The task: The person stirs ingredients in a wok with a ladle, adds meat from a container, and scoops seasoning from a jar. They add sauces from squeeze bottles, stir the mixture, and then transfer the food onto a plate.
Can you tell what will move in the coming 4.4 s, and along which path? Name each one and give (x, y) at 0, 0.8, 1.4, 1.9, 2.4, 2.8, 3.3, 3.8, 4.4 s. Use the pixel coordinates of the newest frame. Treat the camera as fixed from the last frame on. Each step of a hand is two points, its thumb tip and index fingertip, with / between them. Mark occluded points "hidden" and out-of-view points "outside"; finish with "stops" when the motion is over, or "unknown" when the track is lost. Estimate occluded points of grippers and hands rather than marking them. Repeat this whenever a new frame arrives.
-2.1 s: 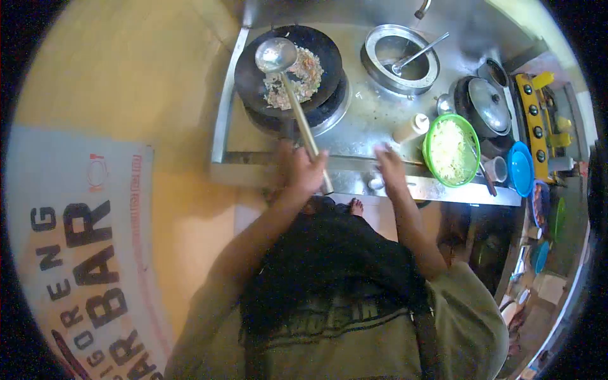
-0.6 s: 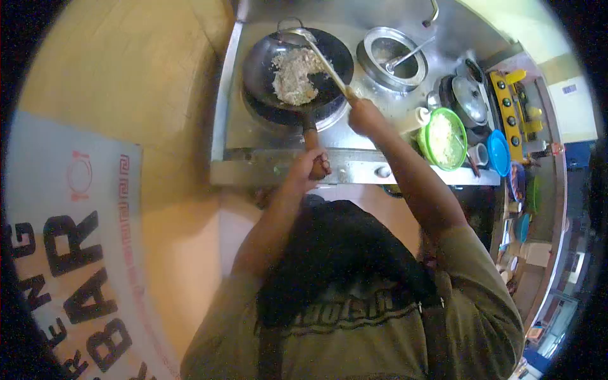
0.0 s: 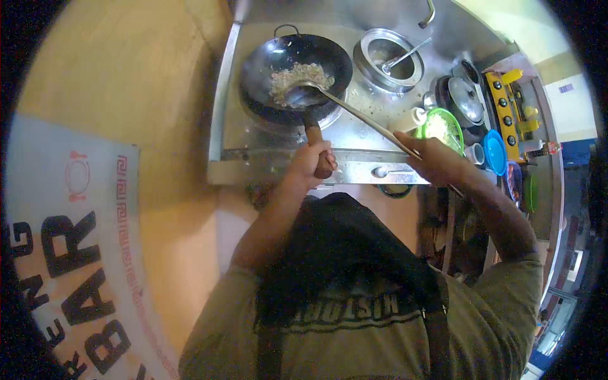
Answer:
long-handled metal ladle: (356, 113) (323, 98) (343, 100) (343, 86) (331, 86) (376, 82) (328, 77) (344, 99) (371, 84)
stir-fried meat mixture: (298, 81) (293, 78) (287, 75) (293, 72) (297, 70) (306, 82) (289, 71) (295, 66) (316, 82)
left hand: (330, 142)/(327, 147) (324, 147)/(322, 152) (322, 145)/(321, 149) (299, 190)/(306, 190) (316, 158)/(329, 159) (332, 143)/(330, 150) (316, 188)/(323, 189) (292, 184)/(296, 186) (337, 147)/(336, 154)
right hand: (413, 156)/(398, 128) (367, 127)/(347, 104) (383, 135)/(368, 112) (382, 120)/(367, 98) (363, 122)/(348, 98) (430, 113)/(406, 89) (361, 106)/(349, 85) (385, 124)/(367, 100) (417, 110)/(394, 89)

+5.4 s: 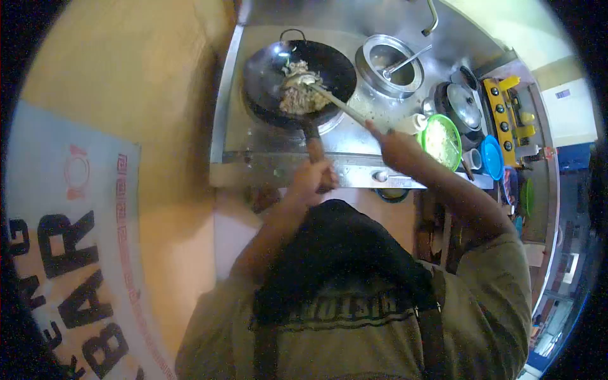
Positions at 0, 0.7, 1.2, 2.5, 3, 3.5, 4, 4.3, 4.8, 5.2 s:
black wok with wooden handle: (300, 80) (296, 73) (298, 71) (295, 77) (294, 75) (295, 75) (289, 72) (290, 72) (292, 70) (298, 78)
long-handled metal ladle: (347, 110) (338, 113) (324, 107) (345, 111) (357, 109) (368, 93) (333, 93) (330, 102) (313, 87) (356, 111)
stir-fried meat mixture: (303, 91) (294, 71) (300, 72) (297, 90) (292, 84) (289, 84) (284, 78) (282, 80) (287, 76) (303, 89)
left hand: (331, 159)/(328, 165) (320, 152)/(319, 156) (314, 149)/(313, 154) (322, 153)/(319, 157) (325, 151)/(322, 157) (326, 154)/(324, 159) (312, 153)/(311, 155) (312, 155)/(310, 155) (307, 149)/(308, 153) (326, 149)/(325, 153)
right hand: (387, 138)/(371, 115) (377, 144)/(363, 121) (362, 137)/(348, 113) (384, 136)/(370, 115) (395, 138)/(382, 116) (407, 119)/(389, 95) (350, 114)/(348, 101) (350, 121)/(348, 113) (343, 113)/(335, 92) (384, 136)/(373, 122)

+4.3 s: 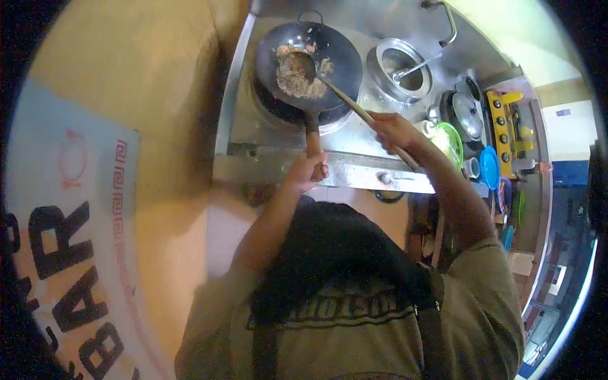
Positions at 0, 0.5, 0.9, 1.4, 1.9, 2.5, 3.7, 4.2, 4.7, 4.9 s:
black wok with wooden handle: (310, 67) (312, 66) (321, 75) (318, 71) (319, 71) (324, 72) (317, 69) (323, 75) (312, 69) (310, 69)
long-handled metal ladle: (350, 103) (334, 85) (379, 115) (353, 124) (405, 88) (354, 111) (372, 91) (383, 99) (358, 86) (348, 94)
stir-fried meat mixture: (302, 74) (307, 71) (328, 87) (321, 69) (319, 76) (341, 79) (320, 71) (334, 84) (314, 77) (311, 78)
left hand: (325, 154)/(322, 153) (320, 147)/(320, 151) (343, 149)/(340, 153) (331, 152)/(329, 157) (322, 91)/(341, 101) (327, 139)/(327, 144) (327, 149)/(326, 153) (346, 156)/(342, 163) (329, 152)/(327, 156) (326, 150)/(325, 152)
right hand: (369, 123)/(365, 115) (361, 115)/(354, 93) (404, 143)/(394, 128) (381, 157)/(373, 133) (418, 164)/(421, 130) (386, 143)/(375, 119) (397, 125)/(390, 104) (428, 133)/(411, 110) (377, 114)/(374, 99) (364, 115)/(361, 104)

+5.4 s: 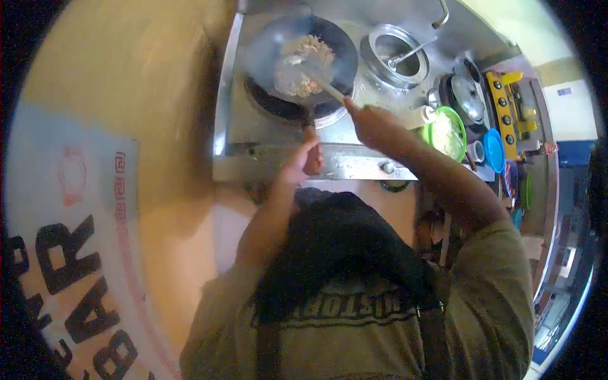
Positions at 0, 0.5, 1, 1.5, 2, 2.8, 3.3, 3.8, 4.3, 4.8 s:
black wok with wooden handle: (301, 62) (307, 66) (310, 68) (308, 69) (302, 59) (305, 63) (304, 62) (306, 63) (438, 140) (510, 269)
long-handled metal ladle: (333, 91) (377, 104) (345, 78) (370, 110) (331, 73) (358, 80) (367, 77) (339, 71) (490, 228) (497, 300)
stir-fried meat mixture: (305, 66) (308, 73) (307, 79) (312, 80) (290, 57) (312, 67) (302, 69) (303, 67) (439, 153) (510, 275)
left hand: (321, 139)/(320, 147) (335, 140)/(333, 144) (342, 144)/(338, 149) (333, 142)/(332, 149) (298, 183)/(312, 188) (331, 145)/(334, 151) (330, 143)/(328, 149) (320, 141)/(316, 149) (371, 264)/(371, 260) (467, 294)/(468, 289)
right hand: (364, 117)/(355, 99) (408, 133)/(393, 113) (372, 110)/(360, 87) (406, 143)/(393, 125) (364, 103)/(352, 78) (396, 111)/(380, 88) (399, 109)/(392, 90) (367, 106)/(355, 86) (477, 264)/(482, 244) (479, 322)/(488, 316)

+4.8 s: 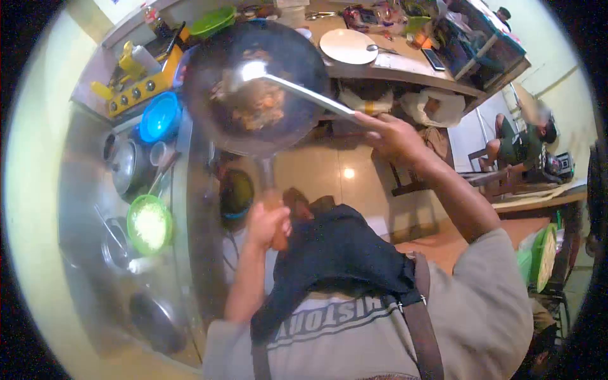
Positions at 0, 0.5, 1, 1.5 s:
black wok with wooden handle: (255, 89) (329, 15) (335, 18) (326, 16)
long-handled metal ladle: (323, 101) (378, 39) (391, 40) (402, 43)
stir-fried meat mixture: (254, 99) (322, 22) (340, 21) (342, 23)
left hand: (289, 209)/(282, 204) (332, 91)/(325, 87) (358, 79)/(350, 76) (359, 75)/(349, 73)
right hand: (374, 136)/(361, 115) (410, 68)/(403, 50) (424, 58)/(414, 48) (437, 59)/(427, 50)

